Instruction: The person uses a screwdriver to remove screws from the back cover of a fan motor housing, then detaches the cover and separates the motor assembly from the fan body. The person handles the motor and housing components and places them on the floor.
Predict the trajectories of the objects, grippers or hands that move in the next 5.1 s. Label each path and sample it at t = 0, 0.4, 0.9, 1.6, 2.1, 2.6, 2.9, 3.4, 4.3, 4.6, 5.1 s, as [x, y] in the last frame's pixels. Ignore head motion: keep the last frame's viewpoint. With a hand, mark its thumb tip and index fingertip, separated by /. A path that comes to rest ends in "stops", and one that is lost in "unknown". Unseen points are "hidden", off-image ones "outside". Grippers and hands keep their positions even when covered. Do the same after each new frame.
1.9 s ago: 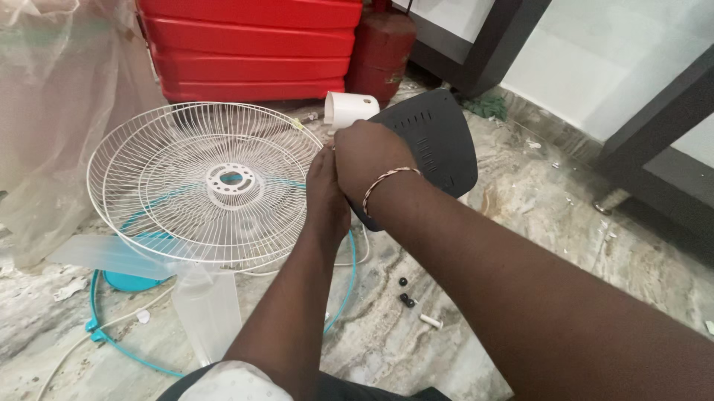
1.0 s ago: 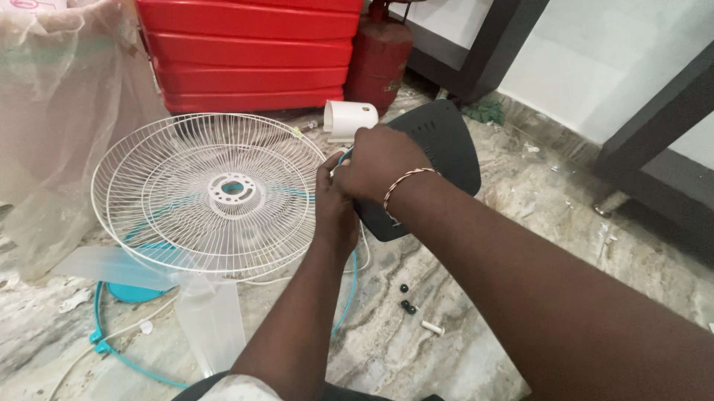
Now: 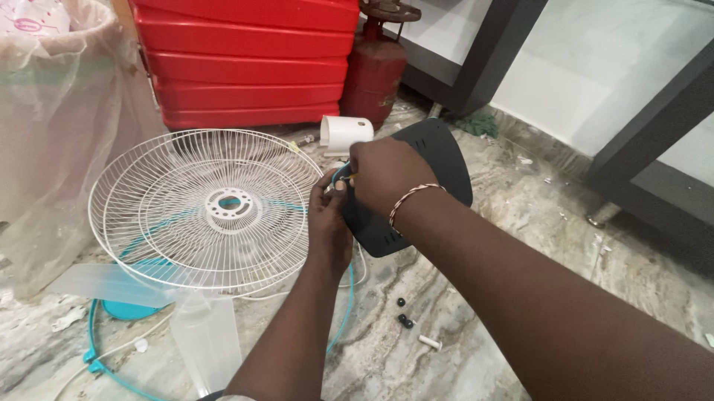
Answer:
yellow-handled screwdriver: [349, 178] [351, 178] [347, 182] hidden hidden hidden [352, 181] [351, 184] [353, 184] [358, 188] [487, 210]
right hand: [356, 177]/[362, 173] [355, 182]/[365, 172] [346, 189]/[368, 183] [350, 189]/[373, 180] [355, 178]/[373, 170] [344, 189]/[363, 172] [354, 188]/[367, 180] [354, 193]/[365, 198] [358, 189]/[369, 197] [364, 193]/[366, 206] [470, 203]/[477, 191]

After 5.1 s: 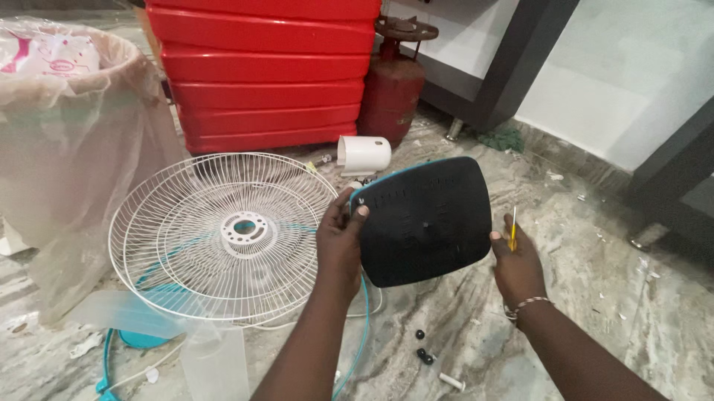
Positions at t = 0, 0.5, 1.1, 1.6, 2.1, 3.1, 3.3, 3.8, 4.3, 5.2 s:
teal fan body with black base plate: [422, 221] [414, 216] [380, 204] [364, 191] [359, 189] [354, 186] [356, 185] [361, 186] [372, 184] [375, 185]
yellow-handled screwdriver: [513, 235] [503, 242] [468, 245] [467, 260] [425, 313] [463, 225] [461, 227] [461, 227] [477, 227] [467, 216]
small black rubber foot: [419, 334] [419, 334] [419, 334] [419, 334] [422, 304] [428, 229] [425, 229] [428, 228] [437, 227] [439, 224]
left hand: [365, 212]/[354, 191] [353, 208]/[335, 196] [421, 246]/[419, 240] [410, 233]/[396, 226] [402, 230]/[386, 225] [400, 224]/[385, 218] [402, 224]/[388, 218] [411, 227]/[387, 216] [424, 230]/[392, 216] [429, 229]/[397, 219]
right hand: [494, 228]/[502, 214] [481, 237]/[469, 226] [444, 238]/[442, 226] [444, 258]/[439, 259] [424, 327]/[429, 325] [437, 231]/[434, 224] [435, 233]/[431, 226] [435, 231]/[432, 223] [447, 229]/[448, 221] [442, 228]/[444, 223]

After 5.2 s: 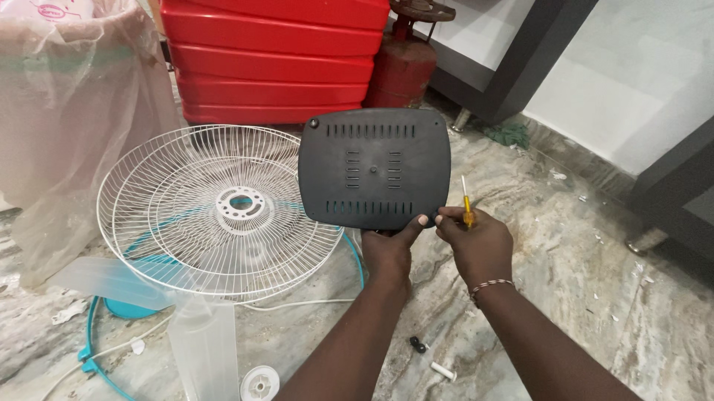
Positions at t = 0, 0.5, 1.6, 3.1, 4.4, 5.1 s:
yellow-handled screwdriver: [467, 209] [470, 209] [447, 211] [446, 206] [449, 213] [443, 215]
left hand: [426, 220]/[393, 207] [426, 224]/[394, 208] [419, 213]/[383, 196] [420, 212]/[396, 198] [424, 211]/[386, 195] [427, 213]/[388, 196]
right hand: [441, 220]/[442, 214] [440, 221]/[441, 219] [430, 210]/[424, 214] [426, 210]/[431, 215] [460, 224]/[450, 215] [453, 215]/[456, 235]

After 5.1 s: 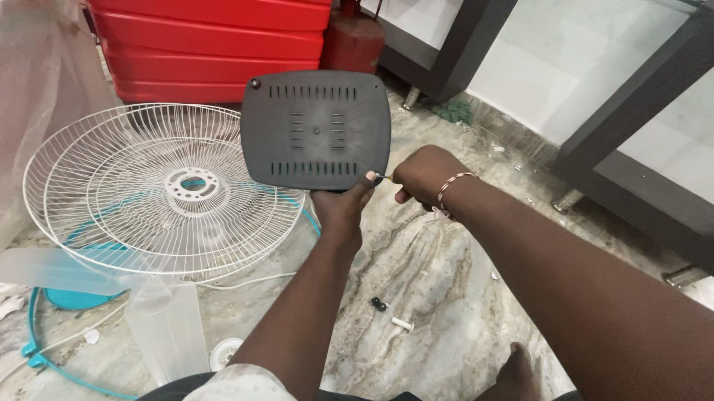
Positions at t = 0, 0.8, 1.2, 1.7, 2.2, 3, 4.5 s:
teal fan body with black base plate: [317, 130] [316, 131] [319, 131] [316, 130] [319, 135] [324, 136] [331, 141]
small black rubber foot: [377, 178] hidden hidden hidden [380, 184] [382, 189] [385, 194]
left hand: [375, 177]/[339, 165] [375, 178]/[345, 164] [377, 176]/[346, 162] [375, 178]/[345, 164] [378, 184]/[347, 169] [379, 185]/[345, 170] [383, 194]/[350, 177]
right hand: [398, 177]/[401, 195] [391, 178]/[393, 173] [388, 183]/[392, 175] [380, 188]/[393, 177] [390, 187]/[399, 182] [407, 190]/[402, 190] [392, 187]/[408, 183]

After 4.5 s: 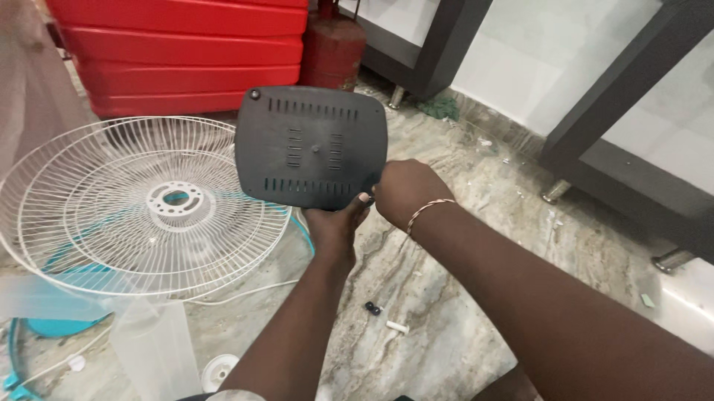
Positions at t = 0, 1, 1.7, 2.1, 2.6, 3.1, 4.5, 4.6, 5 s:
teal fan body with black base plate: [312, 147] [306, 150] [311, 151] [308, 150] [310, 153] [308, 153] [330, 159] [332, 165] [333, 187]
yellow-handled screwdriver: [375, 192] [380, 202] [384, 200] [379, 199] [382, 204] [385, 203] [391, 217] [394, 221] [426, 239]
small black rubber foot: [370, 197] [368, 199] [370, 202] [368, 200] [370, 203] [369, 202] [378, 213] [380, 217] [384, 230]
left hand: [369, 198]/[335, 182] [367, 197]/[336, 183] [368, 199]/[334, 185] [366, 198]/[339, 187] [367, 201]/[336, 187] [368, 200]/[337, 187] [375, 213]/[341, 198] [377, 217]/[347, 199] [381, 233]/[359, 220]
right hand: [376, 190]/[393, 185] [380, 209]/[400, 200] [395, 199]/[401, 196] [383, 203]/[400, 197] [389, 203]/[400, 228] [390, 209]/[400, 211] [397, 218]/[403, 230] [396, 221]/[395, 232] [409, 243]/[421, 259]

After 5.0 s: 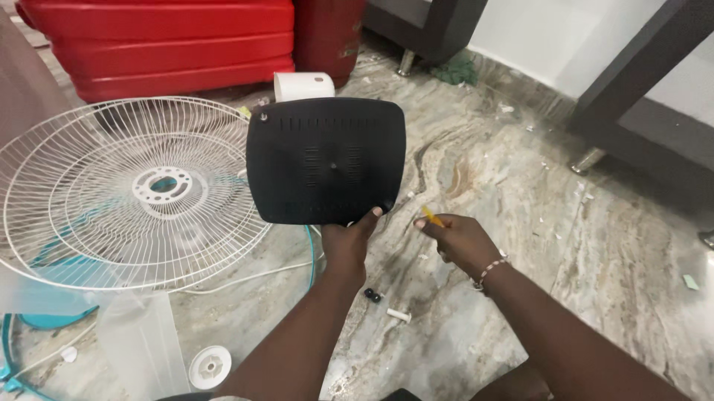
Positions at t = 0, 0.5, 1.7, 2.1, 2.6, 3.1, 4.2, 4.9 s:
teal fan body with black base plate: [327, 162] [347, 196] [354, 223] [361, 225] [356, 220] [356, 220] [385, 181] [369, 93]
yellow-handled screwdriver: [433, 218] [418, 223] [426, 237] [422, 242] [378, 261] [370, 257] [382, 213] [370, 77]
small black rubber foot: [385, 208] [402, 226] hidden hidden hidden hidden hidden hidden
small black rubber foot: [369, 293] [369, 293] hidden hidden hidden hidden [364, 229] [337, 89]
left hand: [381, 212]/[357, 198] [374, 245]/[376, 249] [368, 338]/[357, 325] [364, 334]/[360, 329] [356, 279]/[354, 274] [350, 275]/[347, 267] [339, 199]/[330, 191] [290, 77]/[283, 51]
right hand: [413, 222]/[427, 240] [404, 227]/[400, 220] [414, 248]/[408, 243] [412, 252]/[403, 248] [363, 282]/[360, 277] [354, 274]/[352, 272] [371, 229]/[368, 223] [348, 89]/[341, 83]

